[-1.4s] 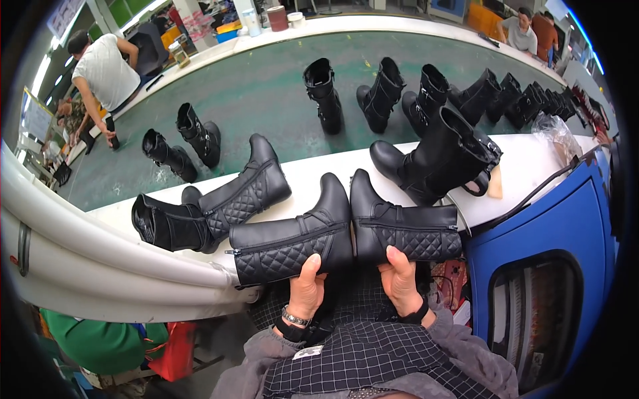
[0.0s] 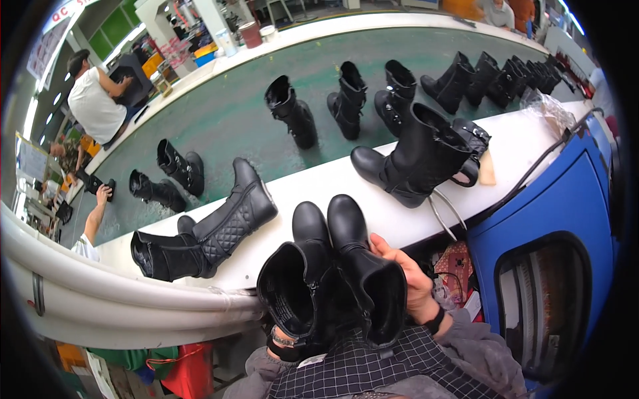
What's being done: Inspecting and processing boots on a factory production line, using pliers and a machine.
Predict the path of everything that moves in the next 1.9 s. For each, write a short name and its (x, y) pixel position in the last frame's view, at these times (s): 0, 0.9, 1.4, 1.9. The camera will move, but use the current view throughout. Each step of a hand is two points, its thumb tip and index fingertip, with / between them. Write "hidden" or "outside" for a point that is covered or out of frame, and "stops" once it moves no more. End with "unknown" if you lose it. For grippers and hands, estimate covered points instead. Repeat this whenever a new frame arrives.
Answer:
black quilted boot: (303, 274) (298, 259) (326, 260) (335, 263)
black quilted boot: (367, 271) (338, 261) (365, 263) (375, 259)
left hand: (308, 305)/(299, 273) (302, 260)/(284, 212) (339, 263)/(286, 220) (348, 262)/(298, 215)
right hand: (381, 269)/(372, 248) (339, 266)/(348, 245) (371, 274)/(378, 207) (387, 267)/(385, 202)

